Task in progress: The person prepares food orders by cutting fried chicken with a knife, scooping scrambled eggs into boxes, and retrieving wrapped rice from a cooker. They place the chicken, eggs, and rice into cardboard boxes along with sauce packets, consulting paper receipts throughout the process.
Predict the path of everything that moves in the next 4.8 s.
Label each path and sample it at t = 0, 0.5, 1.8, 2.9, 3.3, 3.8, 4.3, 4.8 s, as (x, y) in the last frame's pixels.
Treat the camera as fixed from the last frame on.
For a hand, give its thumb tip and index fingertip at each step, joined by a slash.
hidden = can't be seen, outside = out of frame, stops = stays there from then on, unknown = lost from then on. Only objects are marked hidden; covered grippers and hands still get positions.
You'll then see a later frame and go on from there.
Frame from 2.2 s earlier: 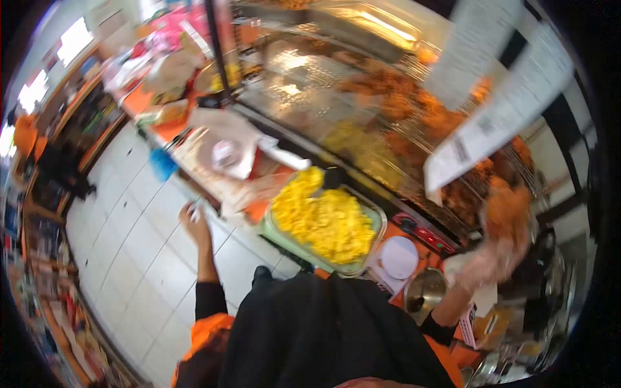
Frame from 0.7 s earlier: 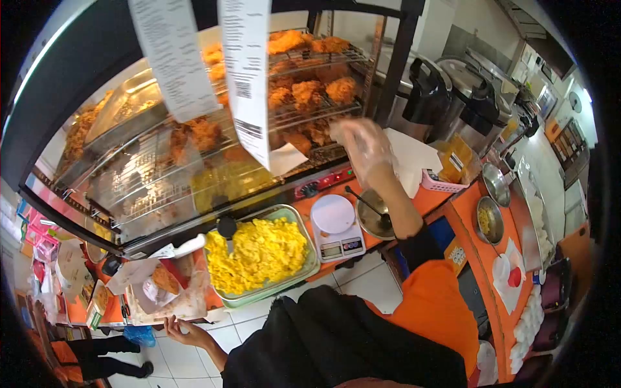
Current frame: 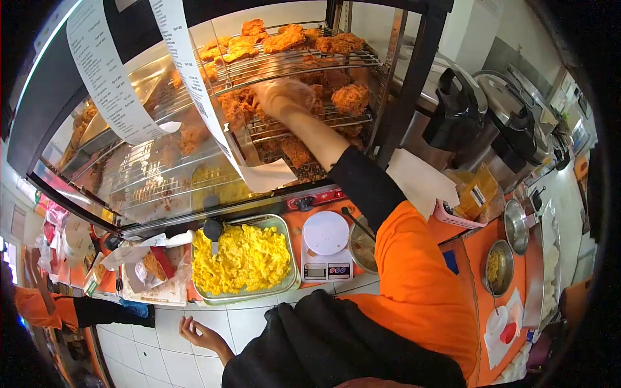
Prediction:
long dark fried chicken piece: hidden hidden hidden hidden hidden (306, 91) (421, 201) (415, 217)
left hand: (191, 322)/(190, 318) (191, 312)/(191, 309) (190, 323)/(188, 319) (181, 323)/(179, 319) (181, 329)/(179, 325) (182, 317)/(180, 312) (195, 291)/(195, 289) (299, 261)/(302, 257)
right hand: (261, 91)/(268, 88) (283, 92)/(289, 69) (299, 80)/(311, 69) (322, 73)/(321, 64) (321, 95)/(315, 73) (307, 110)/(309, 85) (423, 215)/(432, 194) (417, 223)/(424, 207)

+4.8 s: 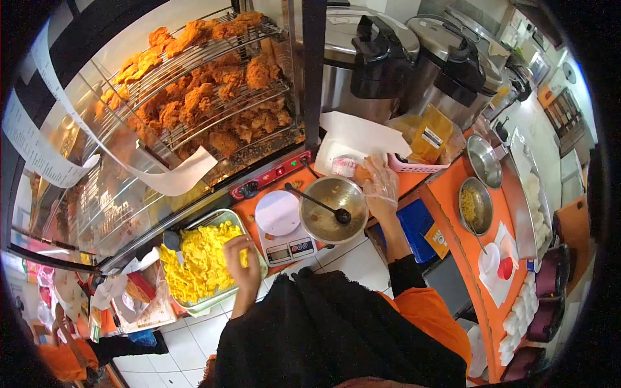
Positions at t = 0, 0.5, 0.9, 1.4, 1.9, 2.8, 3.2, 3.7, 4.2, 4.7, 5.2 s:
rounded fried chicken piece: (138, 291) (138, 291) (138, 291) (138, 291) (138, 291) (138, 291) (106, 299) (99, 289) (101, 290) (101, 290) hidden
long dark fried chicken piece: (363, 175) (368, 172) (367, 178) (381, 183) (394, 223) (173, 310) (136, 294) (130, 295) (72, 323) hidden hidden
red and white meal box with rice and rounded chicken: (130, 297) (130, 297) (130, 297) (130, 297) (130, 297) (131, 294) (104, 303) (97, 296) stops
red and white meal box with rice and long chicken: (356, 153) (353, 159) (353, 169) (368, 170) (361, 232) (139, 331) (112, 313) (114, 307) (115, 312) stops
steel bowl with black ladle: (333, 210) (331, 215) (295, 224) (270, 211) (269, 208) (269, 208) (269, 208) (269, 208) (269, 208) hidden hidden
small green and orange chicken box: (95, 320) (95, 320) (95, 320) (95, 320) (95, 320) (95, 320) (95, 320) (95, 320) (95, 321) (91, 326) (81, 334)
dark meal box with receipt on its lid: (76, 301) (76, 301) (76, 301) (76, 301) (76, 301) (76, 301) (76, 301) (76, 301) (76, 301) (78, 305) (72, 314)
left hand: (252, 249)/(253, 244) (322, 251)/(325, 241) (289, 268)/(295, 254) (267, 256)/(268, 243) (253, 281)/(247, 272) (118, 309)/(122, 311) (96, 318)/(102, 322) (94, 315)/(99, 315) (102, 331)/(99, 329) (94, 338)/(91, 336) (84, 344)/(82, 343)
right hand: (367, 181)/(370, 163) (385, 162)/(386, 159) (377, 162)/(373, 159) (396, 174)/(391, 171) (404, 201)/(396, 193) (148, 296)/(155, 288) (116, 281)/(123, 279) (118, 285)/(120, 278) (57, 315)/(56, 299) (67, 292)/(70, 288) (62, 303)/(64, 303)

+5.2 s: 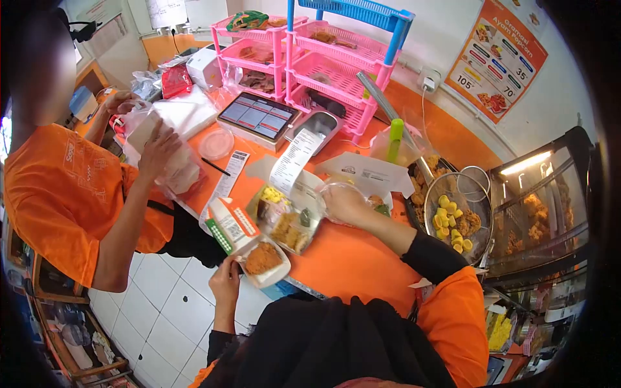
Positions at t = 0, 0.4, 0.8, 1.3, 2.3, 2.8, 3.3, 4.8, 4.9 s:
small green and orange chicken box: (249, 244) (237, 227) (242, 229) stops
dark meal box with receipt on its lid: (287, 211) (272, 186) stops
red and white meal box with egg and rice: (364, 189) (357, 199) (355, 197) (335, 189) stops
orange sauce packet: hidden hidden hidden hidden (238, 93) (247, 160) hidden hidden hidden
left hand: (234, 263)/(234, 258) (228, 251)/(222, 239) (218, 214)/(207, 209) (252, 21)/(250, 22) (230, 104)/(224, 103) (247, 163)/(242, 151) (270, 87)/(267, 83) (460, 306)/(463, 296) (464, 305)/(467, 296)
right hand: (327, 197)/(324, 199) (325, 177)/(320, 171) (373, 161)/(370, 156) (376, 144)/(375, 146) (415, 179)/(416, 183) (419, 197)/(419, 197) (449, 210)/(450, 215) (500, 340)/(496, 336) (494, 338)/(492, 333)

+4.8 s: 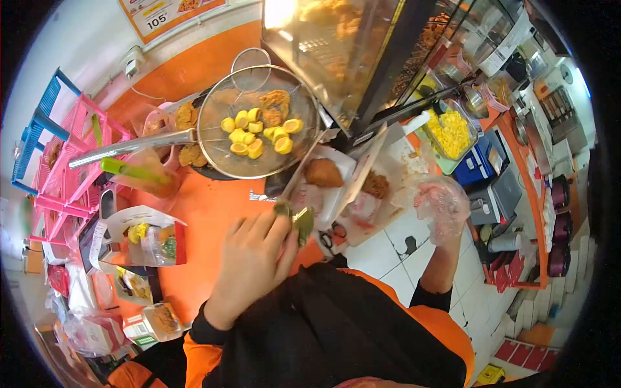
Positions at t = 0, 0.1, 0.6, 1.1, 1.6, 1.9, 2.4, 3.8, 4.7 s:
rounded fried chicken piece: (323, 173) (323, 173) (323, 173) (323, 173) (320, 184) (257, 233) (202, 227) (202, 227) hidden
long dark fried chicken piece: (376, 184) (376, 184) (366, 182) (372, 183) (380, 185) (321, 231) (234, 269) (183, 280) hidden
red and white meal box with rice and rounded chicken: (318, 184) (318, 184) (318, 184) (318, 184) (307, 196) (243, 244) (195, 223) stops
red and white meal box with rice and long chicken: (369, 197) (369, 197) (365, 191) (369, 192) (372, 194) (312, 239) (228, 269) stops
green sauce packets: (297, 220) (312, 195) (337, 200) (320, 208) (295, 220) (228, 265) (186, 252) (186, 252) hidden
left hand: (290, 239)/(277, 229) (318, 211)/(305, 204) (347, 217)/(347, 212) (333, 234)/(315, 235) (283, 236)/(286, 243) (214, 269)/(217, 271) (134, 298)/(140, 294) (120, 234)/(113, 231) (266, 263)/(228, 275)
right hand: (431, 191)/(422, 187) (428, 179)/(422, 174) (387, 163)/(381, 165) (390, 156)/(385, 160) (399, 159)/(391, 164) (342, 198)/(337, 200) (260, 256)/(275, 254) (302, 227)/(299, 228) (484, 270)/(478, 264)

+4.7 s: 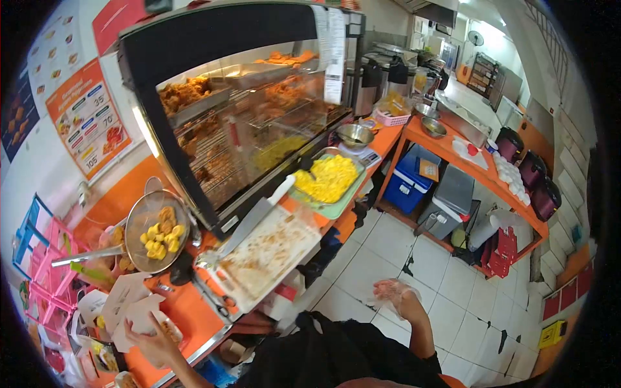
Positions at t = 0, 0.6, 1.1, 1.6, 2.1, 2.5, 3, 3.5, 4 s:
left hand: (150, 317)/(126, 320) (279, 164)/(279, 169) (333, 80)/(332, 79) (333, 61)/(329, 64) (335, 76)/(333, 81) (348, 106)/(349, 116) (344, 129)/(349, 141) (335, 146)/(342, 157) (320, 142)/(329, 152)
right hand: (384, 292)/(378, 289) (395, 196)/(390, 196) (408, 163)/(403, 167) (388, 132)/(384, 134) (391, 117)/(388, 114) (399, 22)/(402, 13) outside outside outside

